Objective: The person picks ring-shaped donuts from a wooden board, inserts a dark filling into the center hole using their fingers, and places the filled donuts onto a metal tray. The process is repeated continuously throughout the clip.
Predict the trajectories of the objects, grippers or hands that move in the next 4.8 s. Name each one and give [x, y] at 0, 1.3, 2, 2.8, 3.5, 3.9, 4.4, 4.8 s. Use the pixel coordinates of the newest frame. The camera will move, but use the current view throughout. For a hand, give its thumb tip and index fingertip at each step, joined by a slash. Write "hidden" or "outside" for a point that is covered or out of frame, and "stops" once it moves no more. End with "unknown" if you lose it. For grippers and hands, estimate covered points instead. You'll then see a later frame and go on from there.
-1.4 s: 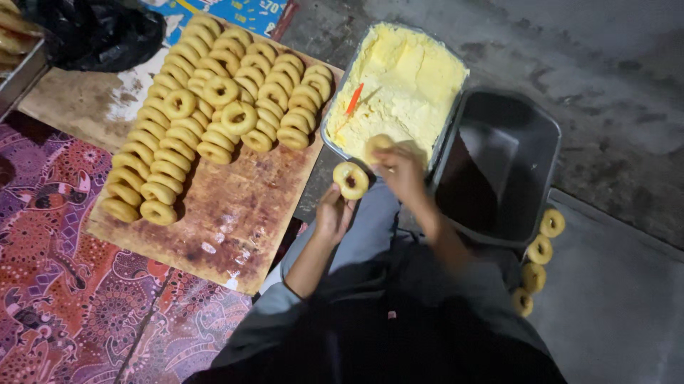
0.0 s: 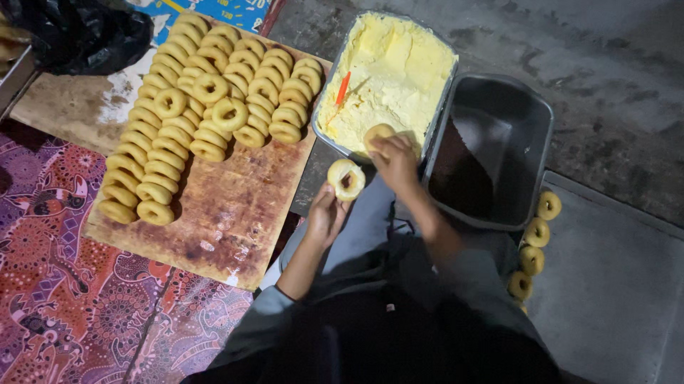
ring donut: [345, 179] [447, 190] [450, 190] [508, 251] [526, 263] [526, 263] [526, 263] [517, 259]
ring donut: [379, 140] [456, 210] [486, 184] [532, 264] [533, 279] [510, 232] [460, 181] [460, 181]
left hand: [331, 184]/[343, 173] [443, 190]/[440, 188] [436, 185]/[448, 186] [435, 185]/[439, 178] [416, 179]/[420, 173] [416, 177]/[420, 170] [360, 182]/[374, 182] [373, 180]/[386, 182]
right hand: [371, 157]/[370, 145] [454, 214]/[458, 210] [480, 198]/[487, 193] [539, 267]/[527, 255] [535, 286]/[533, 280] [520, 235]/[520, 230] [545, 256]/[549, 255] [522, 272]/[513, 278]

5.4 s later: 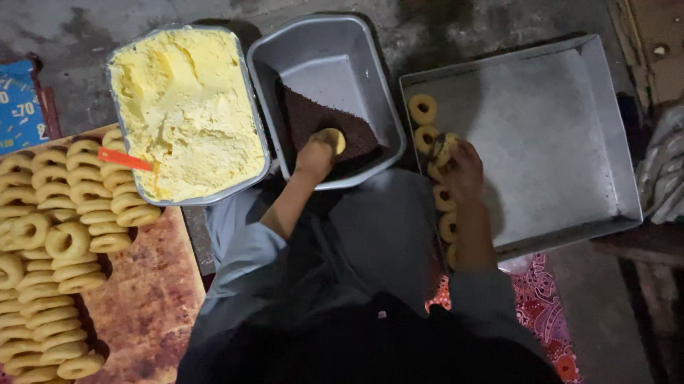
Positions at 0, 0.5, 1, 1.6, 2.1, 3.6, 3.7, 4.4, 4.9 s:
gray tub of chocolate sprinkles: [326, 100] [326, 100] [326, 100] [326, 100] [326, 100] [329, 63] [330, 90] [333, 55] [327, 51]
ring donut: [444, 149] [350, 149] [326, 120] [408, 153] [477, 226] [493, 208] stops
ring donut: [333, 141] [308, 120] [311, 137] [394, 156] hidden hidden hidden hidden hidden
left hand: [330, 150]/[329, 141] [305, 130]/[303, 125] [301, 145]/[309, 134] [319, 157]/[318, 147] [263, 203]/[264, 196] [260, 196]/[270, 179] [259, 192]/[270, 177] [261, 187]/[273, 171] [264, 187]/[275, 171]
right hand: [453, 146]/[452, 144] [352, 157]/[350, 148] [326, 143]/[328, 131] [416, 160]/[415, 147] [489, 233]/[491, 215] [351, 127]/[350, 127] [353, 138]/[356, 145] [348, 117]/[343, 118] [346, 116]/[343, 115]

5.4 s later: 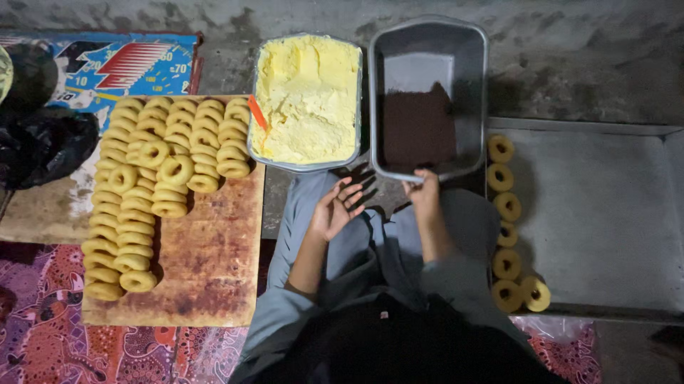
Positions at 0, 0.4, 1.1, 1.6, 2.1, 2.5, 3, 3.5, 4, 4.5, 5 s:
gray tub of chocolate sprinkles: [427, 99] [420, 102] [431, 114] [406, 123] stops
ring donut: [138, 281] [138, 281] [138, 281] [138, 281] [138, 281] [194, 261] [273, 234] [277, 205] [273, 199] [283, 204] [309, 195]
ring donut: [131, 263] [131, 263] [131, 263] [131, 263] [131, 263] [202, 247] [295, 224] [298, 137] [273, 189] [280, 189] [330, 184]
left hand: [335, 188]/[347, 179] [335, 189]/[347, 180] [231, 257]/[230, 257] [193, 307]/[199, 306] [208, 315]/[209, 320] [125, 264]/[107, 281] [271, 241]/[258, 235] [253, 200]/[273, 195] [250, 191]/[272, 182] [264, 201]/[282, 191] [293, 196]/[306, 187]
right hand: [416, 167]/[414, 167] [411, 176]/[409, 176] [416, 183]/[414, 181] [415, 185]/[410, 186] [405, 189]/[399, 186] [350, 212]/[347, 208] [284, 221]/[283, 208] [295, 156]/[283, 144] [277, 203]/[263, 191] [284, 202]/[274, 188] [331, 199]/[325, 180]

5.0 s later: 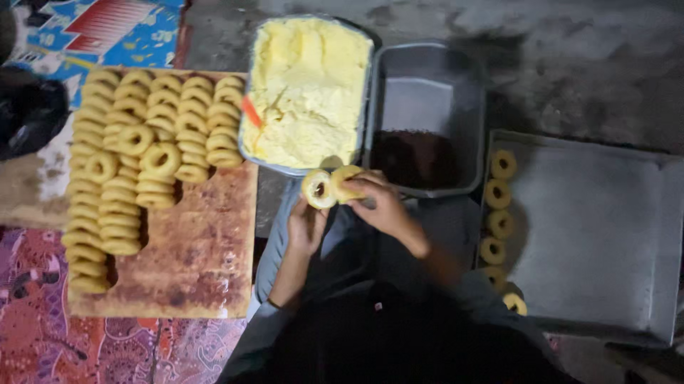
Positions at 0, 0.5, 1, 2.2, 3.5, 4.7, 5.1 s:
ring donut: [318, 189] [393, 160] [397, 158] hidden hidden hidden hidden
ring donut: [347, 183] [420, 159] [431, 145] [516, 274] stops
ring donut: hidden hidden [233, 153] [233, 153] [291, 232] [277, 195] [310, 193]
ring donut: hidden hidden [231, 139] [231, 139] [331, 195] [289, 167] [313, 172]
left hand: [304, 192]/[317, 181] [393, 162]/[392, 157] [384, 156]/[396, 153] [213, 235]/[210, 236] [286, 217]/[285, 215] [264, 190]/[280, 179] [300, 190]/[311, 178]
right hand: [349, 202]/[345, 183] [423, 162]/[423, 153] [428, 164]/[432, 148] [521, 261]/[515, 251] [324, 203]/[328, 185] [296, 185]/[289, 176] [317, 195]/[310, 187]

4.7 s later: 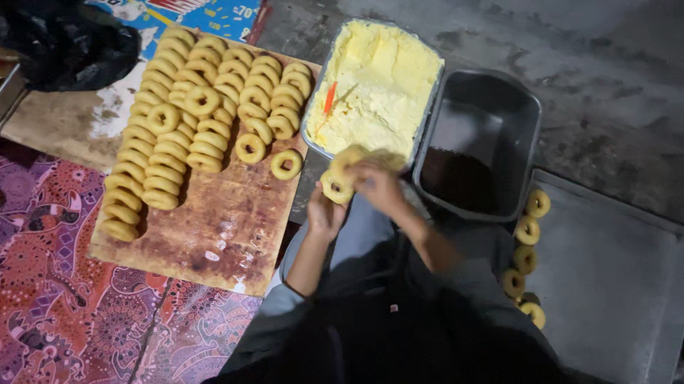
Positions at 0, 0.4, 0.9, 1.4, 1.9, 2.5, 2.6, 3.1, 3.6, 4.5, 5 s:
ring donut: [337, 187] [369, 192] [366, 186] [365, 187] [453, 170] [458, 177] [467, 177] hidden hidden hidden hidden
ring donut: [348, 164] [375, 174] [366, 175] [366, 177] [471, 185] [472, 170] [468, 171] [548, 260] [538, 300] [522, 292] [522, 292]
ring donut: [285, 164] [285, 164] [285, 164] [285, 164] [285, 164] [285, 164] [285, 164] [285, 164] [285, 164] [280, 157] [329, 248]
ring donut: [250, 148] [250, 148] [250, 148] [250, 148] [250, 148] [250, 148] [250, 148] [250, 148] [250, 148] [245, 145] [319, 242]
left hand: [318, 180]/[336, 173] [353, 189]/[366, 180] [348, 189]/[359, 180] [351, 192]/[360, 184] [443, 182]/[439, 174] [448, 173]/[457, 175] [447, 171]/[454, 174] [428, 195]/[429, 179] [336, 196]/[334, 188] [282, 161]/[257, 141] [318, 241]/[321, 229]
right hand: [355, 182]/[352, 171] [376, 195]/[373, 186] [374, 187]/[371, 179] [372, 193]/[371, 183] [479, 188]/[480, 182] [469, 188]/[477, 176] [481, 179]/[497, 166] [555, 263]/[556, 258] [540, 298]/[536, 291] [516, 234]/[528, 231] [341, 231]/[335, 222]

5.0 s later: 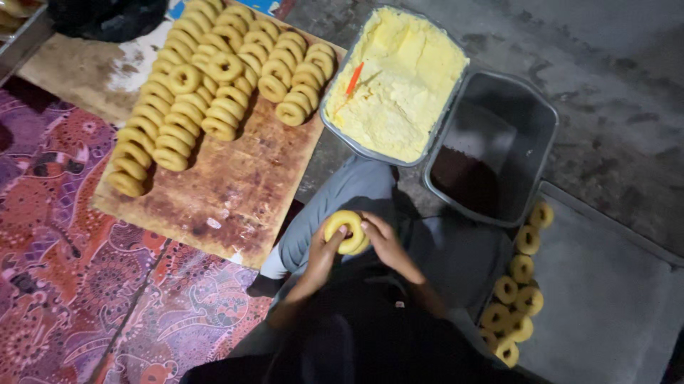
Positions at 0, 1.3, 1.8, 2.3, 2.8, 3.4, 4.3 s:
ring donut: [351, 237] [388, 132] [386, 133] [389, 174] [417, 196] [484, 203] [539, 251]
ring donut: [342, 229] [340, 175] [343, 178] [350, 182] [406, 185] [461, 186] [547, 247]
left hand: [343, 227]/[346, 216] [320, 171]/[340, 166] [325, 174]/[342, 168] [331, 173]/[349, 169] [386, 185]/[398, 180] [448, 197]/[452, 177] [438, 184]/[441, 168]
right hand: [365, 221]/[359, 212] [378, 146]/[381, 134] [380, 148]/[381, 136] [385, 193]/[384, 178] [415, 218]/[419, 206] [498, 210]/[494, 205] [541, 262]/[541, 254]

